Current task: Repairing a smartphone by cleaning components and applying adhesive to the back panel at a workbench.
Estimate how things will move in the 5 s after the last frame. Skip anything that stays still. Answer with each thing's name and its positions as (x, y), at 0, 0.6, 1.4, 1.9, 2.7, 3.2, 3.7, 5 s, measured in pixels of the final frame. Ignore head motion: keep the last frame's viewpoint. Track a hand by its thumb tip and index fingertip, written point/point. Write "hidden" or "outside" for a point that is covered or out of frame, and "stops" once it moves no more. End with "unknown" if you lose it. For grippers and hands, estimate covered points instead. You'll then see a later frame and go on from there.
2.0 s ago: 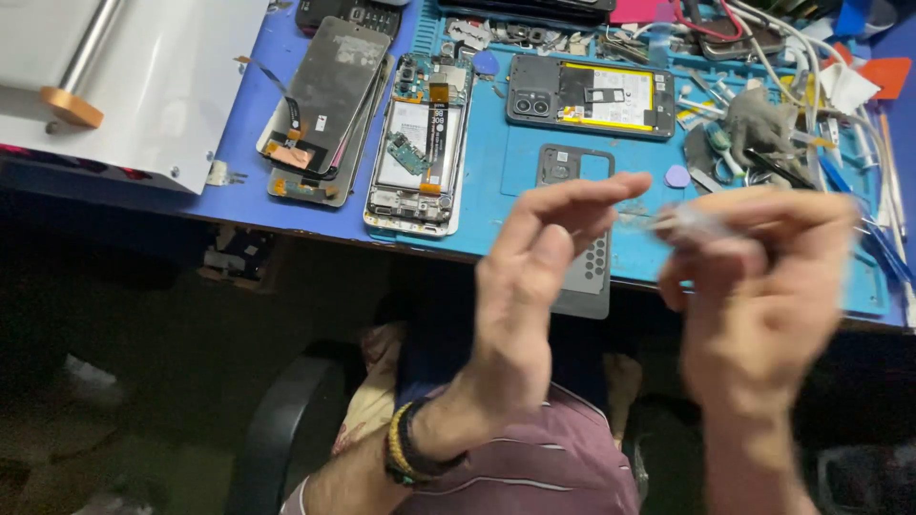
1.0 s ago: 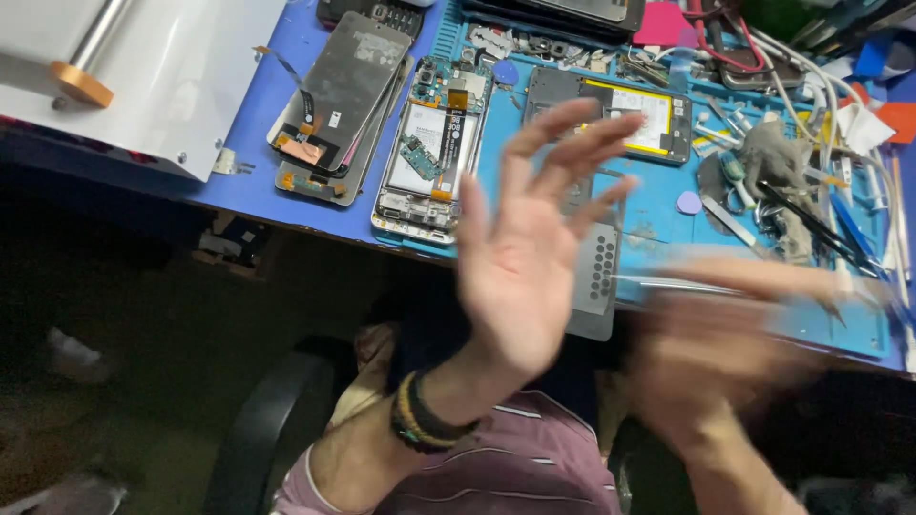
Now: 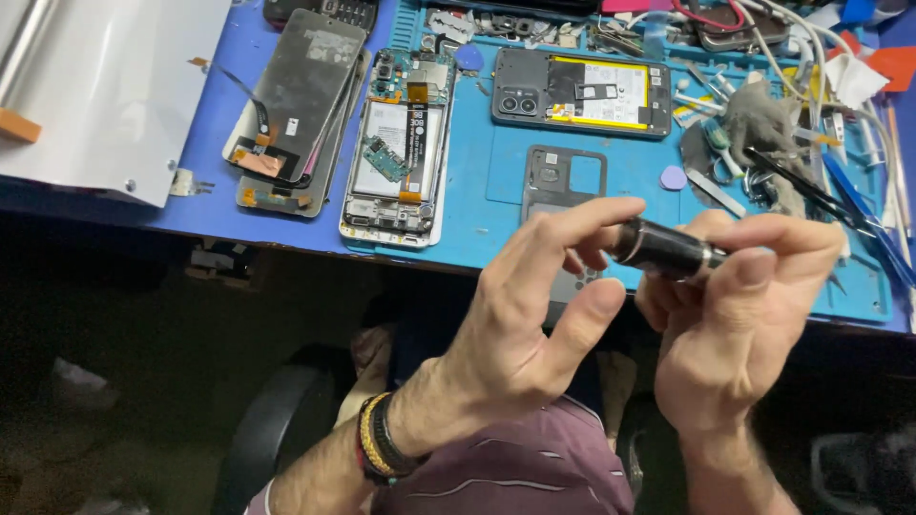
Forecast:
small black bottle: hidden (684, 258) hidden hidden hidden hidden (773, 314) (758, 250)
silver bottle cap with applicator brush: hidden (747, 252) hidden hidden hidden hidden hidden (772, 263)
left hand: (602, 275)/(617, 204) (653, 281)/(691, 220) (628, 440)/(640, 439) (708, 380)/(614, 389) (765, 504)/(719, 455) outside unknown
right hand: (756, 267)/(739, 250) (722, 280)/(710, 242) (589, 463)/(560, 414) (630, 389)/(649, 382) (630, 243)/(669, 226) (727, 44)/(765, 64) (661, 326)/(649, 269) (748, 266)/(775, 256)

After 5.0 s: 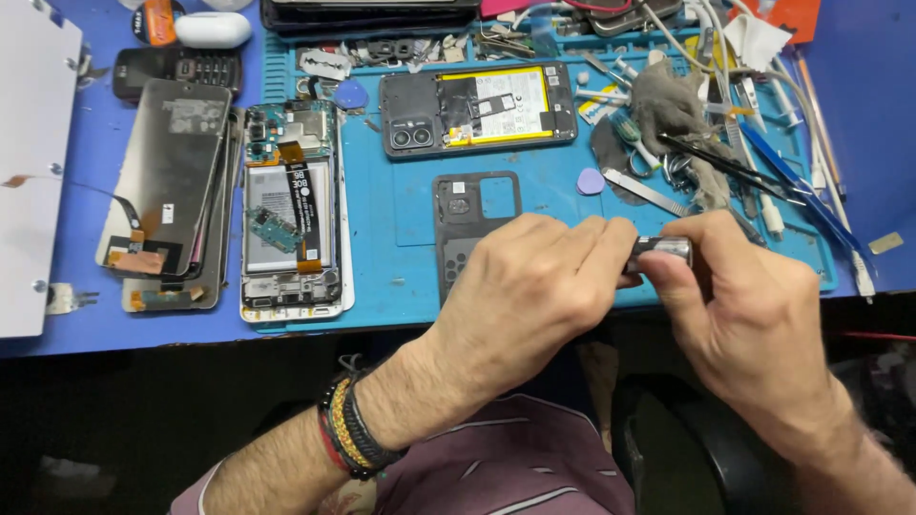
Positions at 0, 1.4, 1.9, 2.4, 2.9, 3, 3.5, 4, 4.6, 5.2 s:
small black bottle: (634, 255) (652, 244) (625, 250) (614, 246) stops
silver bottle cap with applicator brush: (668, 252) (694, 239) (663, 246) (701, 229) (720, 243) (734, 245) (729, 244) (705, 260) (762, 258) (735, 242)
left hand: (623, 269)/(601, 261) (665, 275)/(647, 231) (643, 281)/(631, 245) (629, 278)/(618, 242) (628, 275)/(615, 235) (629, 275)/(618, 234) (630, 278)/(618, 236) (631, 282)/(610, 239) (636, 286)/(600, 228) (637, 287)/(601, 231)
right hand: (647, 258)/(670, 244) (704, 251)/(718, 207) (667, 274)/(709, 184) (707, 242)/(707, 203) (732, 257)/(732, 214) (743, 265)/(736, 222) (734, 262)/(739, 218) (708, 283)/(717, 236) (759, 277)/(766, 230) (735, 259)/(750, 212)

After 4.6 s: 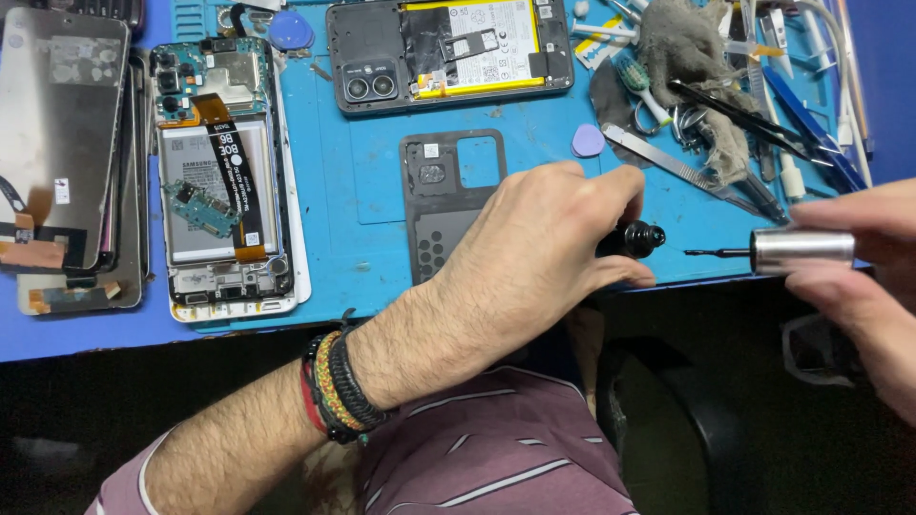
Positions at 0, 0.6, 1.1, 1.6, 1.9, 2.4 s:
small black bottle: (628, 239) (629, 240) (625, 240) (617, 240) (631, 242) (598, 238)
silver bottle cap with applicator brush: (800, 250) (771, 230) (795, 237) (814, 217) (821, 213) (808, 160)
left hand: (651, 282)/(614, 210) (653, 284)/(615, 215) (646, 285)/(618, 214) (630, 284)/(617, 209) (641, 283)/(633, 203) (513, 443)/(468, 306)
right hand: (793, 273)/(810, 218) (768, 250)/(793, 194) (785, 262)/(806, 213) (818, 232)/(833, 175) (824, 224)/(827, 186) (835, 176)/(819, 154)

